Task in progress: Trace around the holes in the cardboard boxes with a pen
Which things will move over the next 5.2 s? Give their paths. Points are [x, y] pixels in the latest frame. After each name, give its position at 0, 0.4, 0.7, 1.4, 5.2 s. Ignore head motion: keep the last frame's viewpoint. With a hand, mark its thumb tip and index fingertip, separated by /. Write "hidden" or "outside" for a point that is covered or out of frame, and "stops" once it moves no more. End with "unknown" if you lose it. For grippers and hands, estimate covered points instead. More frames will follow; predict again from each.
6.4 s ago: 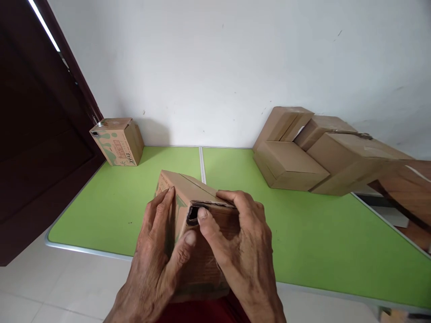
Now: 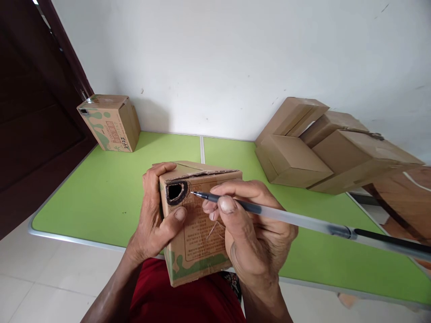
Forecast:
black and clear pen: [317, 225] [310, 226] [313, 227] [278, 231] [267, 216]
right hand: [216, 195]/[210, 195] [211, 197]/[206, 195] [211, 198]/[206, 197] [206, 211]/[208, 211] [231, 220]/[235, 224]

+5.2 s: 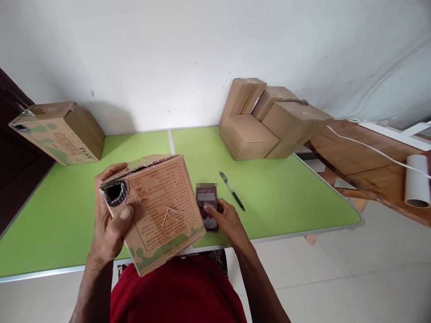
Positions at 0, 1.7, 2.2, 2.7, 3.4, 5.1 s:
green-printed cardboard box with corner hole: hidden hidden hidden hidden [148, 211] [172, 206]
smartphone: [207, 206] hidden [151, 228] [163, 231] [193, 236] hidden

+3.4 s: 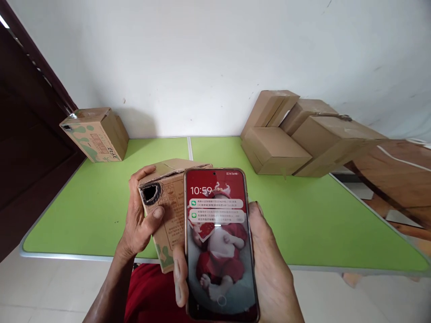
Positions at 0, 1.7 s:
green-printed cardboard box with corner hole: [170, 214] [193, 212]
left hand: [162, 208]/[154, 170] [175, 207]/[163, 170]

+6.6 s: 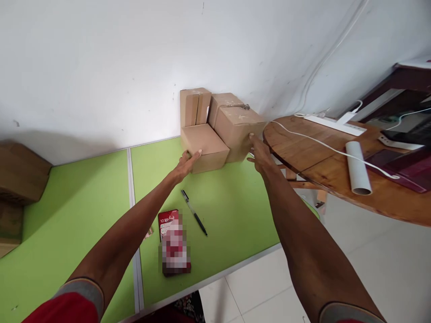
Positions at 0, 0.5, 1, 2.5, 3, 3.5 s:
flat plain cardboard box: hidden hidden [172, 167] [165, 172] [141, 187] [138, 200]
tall taped cardboard box: [239, 131] [239, 139] [239, 154] [208, 144] [221, 147] [234, 149]

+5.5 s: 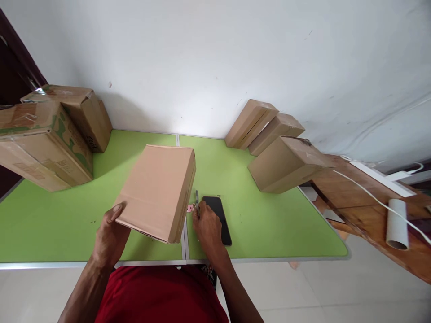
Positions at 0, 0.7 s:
black and clear pen: [197, 204] [200, 220]
right hand: [197, 209]/[196, 211] [197, 203]/[187, 201]

